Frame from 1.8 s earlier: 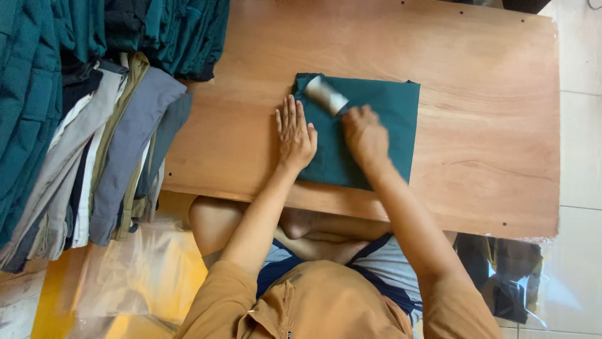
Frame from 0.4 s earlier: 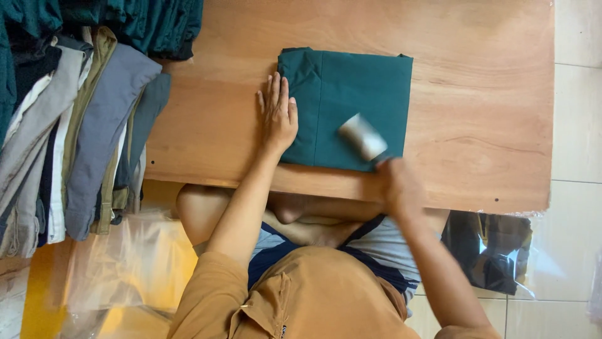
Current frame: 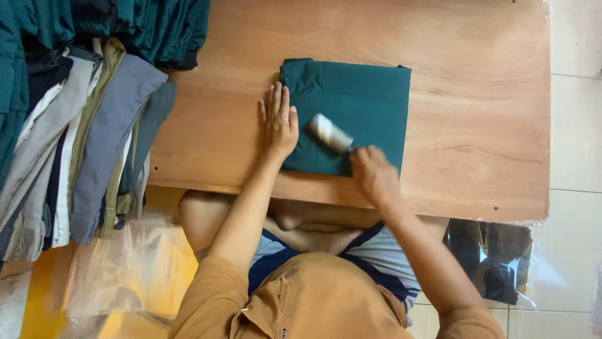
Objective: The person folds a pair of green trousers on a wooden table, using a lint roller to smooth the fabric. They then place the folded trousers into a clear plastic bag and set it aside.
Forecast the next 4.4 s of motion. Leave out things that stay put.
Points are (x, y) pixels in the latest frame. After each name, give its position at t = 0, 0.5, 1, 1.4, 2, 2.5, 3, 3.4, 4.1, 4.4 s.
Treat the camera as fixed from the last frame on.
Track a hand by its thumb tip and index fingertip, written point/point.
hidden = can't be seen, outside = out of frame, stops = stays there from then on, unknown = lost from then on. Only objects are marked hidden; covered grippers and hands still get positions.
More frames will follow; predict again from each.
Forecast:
folded green trousers: (343, 119) (343, 119) (343, 119) (343, 119) (341, 122) (347, 111) (355, 113) (347, 129) stops
lint roller: (335, 137) (305, 108) (323, 86) (330, 133) (428, 83) (448, 74) (481, 118) (388, 142) (358, 124) (403, 86)
left hand: (294, 109)/(287, 87) (288, 108)/(278, 87) (279, 109)/(268, 88) (279, 109)/(269, 89) (300, 98)/(279, 97) (299, 89)/(292, 82) (288, 126)/(292, 128) (303, 132)/(302, 113) (308, 127)/(302, 102) (308, 128)/(302, 102)
right hand: (353, 160)/(358, 160) (316, 135)/(323, 131) (336, 113)/(342, 107) (344, 160)/(351, 160) (400, 108)/(414, 116) (414, 106)/(427, 106) (427, 132)/(437, 144) (392, 165)/(402, 158) (383, 145)/(383, 137) (412, 121)/(414, 118)

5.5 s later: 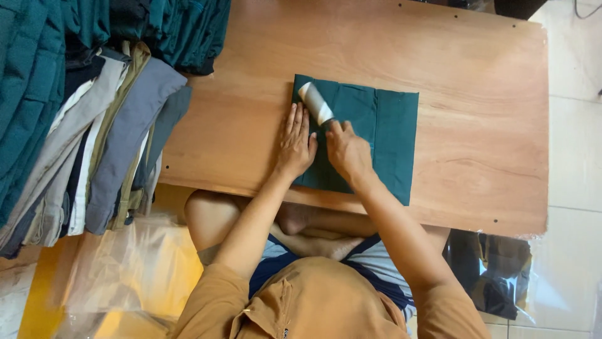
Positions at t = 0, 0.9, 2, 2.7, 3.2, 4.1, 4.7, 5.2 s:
lint roller: (319, 107) (382, 136) (415, 175) (385, 172) (348, 122) (364, 79) (385, 121) (385, 177)
left hand: (314, 135)/(307, 110) (306, 118)/(309, 105) (307, 119)/(305, 102) (298, 134)/(293, 110) (288, 175)/(283, 171) (314, 149)/(305, 135) (329, 118)/(320, 96) (327, 119)/(319, 97)
right hand: (328, 135)/(332, 127) (383, 169)/(385, 160) (407, 200)/(413, 196) (395, 200)/(395, 190) (363, 146)/(364, 141) (370, 105)/(378, 100) (403, 146)/(402, 135) (404, 189)/(411, 189)

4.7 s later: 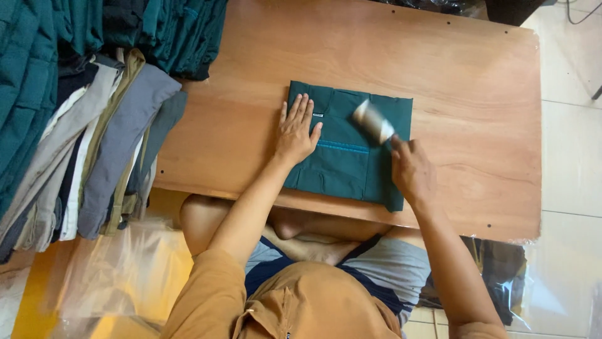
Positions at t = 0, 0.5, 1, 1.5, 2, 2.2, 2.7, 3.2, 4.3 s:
lint roller: (377, 126) (379, 181) (403, 136) (402, 133) (371, 166) (396, 122) (341, 95) (332, 137) (330, 166)
left hand: (322, 124)/(313, 103) (321, 125)/(312, 103) (319, 124)/(311, 102) (320, 124)/(312, 103) (320, 123)/(312, 103) (311, 118)/(304, 97) (289, 176)/(278, 170) (281, 178)/(278, 171) (281, 176)/(279, 169)
right hand: (395, 151)/(394, 140) (398, 193)/(405, 194) (414, 156)/(418, 150) (416, 151)/(422, 148) (392, 177)/(392, 171) (400, 147)/(405, 146) (353, 121)/(357, 112) (345, 169)/(347, 163) (337, 207)/(341, 186)

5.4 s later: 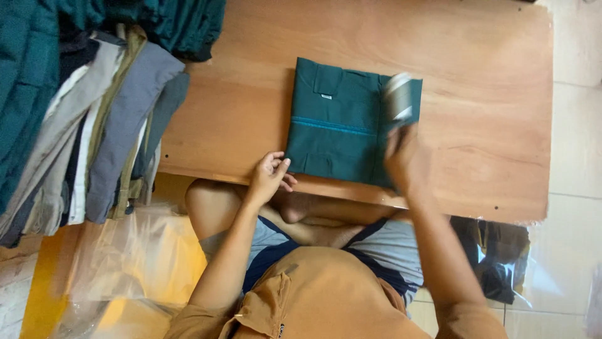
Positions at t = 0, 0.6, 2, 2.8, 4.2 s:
folded green trousers: (354, 124) (354, 124) (354, 124) (354, 124) (400, 81)
lint roller: (399, 104) (377, 182) (315, 109) (449, 98) (540, 69)
left hand: (288, 160)/(285, 153) (287, 161)/(284, 155) (286, 160)/(283, 154) (294, 153)/(283, 149) (309, 93)/(305, 61)
right hand: (392, 134)/(404, 125) (385, 210)/(389, 204) (333, 133)/(339, 126) (441, 119)/(444, 128) (457, 117)/(460, 116)

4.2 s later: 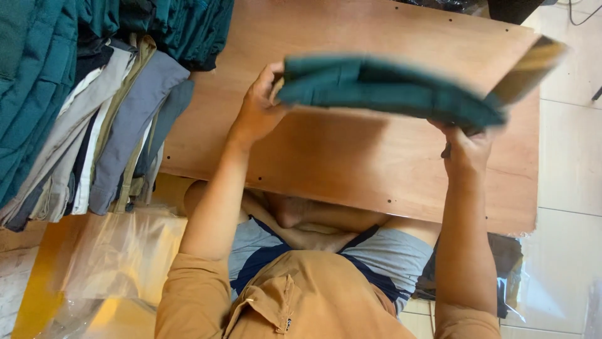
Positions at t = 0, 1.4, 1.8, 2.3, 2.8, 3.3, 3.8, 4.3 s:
folded green trousers: (388, 89) (340, 132) stops
lint roller: (517, 81) (296, 109) (379, 98) (410, 125) (379, 147) (287, 149) (239, 114) (199, 95)
left hand: (300, 97)/(296, 68) (296, 131)/(285, 106) (298, 131)/(285, 106) (295, 130)/(285, 106) (290, 127)/(285, 106) (256, 149)/(247, 138) (243, 138)/(246, 138) (215, 125)/(202, 113)
right hand: (443, 125)/(445, 124) (298, 137)/(305, 131) (370, 124)/(383, 112) (402, 145)/(409, 147) (373, 177)/(380, 171) (289, 180)/(295, 174) (301, 159)/(298, 151) (331, 144)/(339, 128)

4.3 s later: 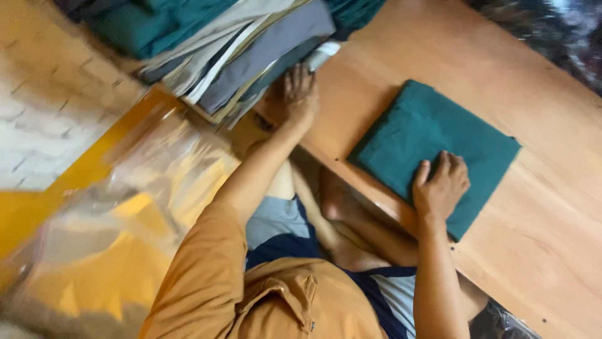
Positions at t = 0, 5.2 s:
lint roller: (320, 58) (338, 60)

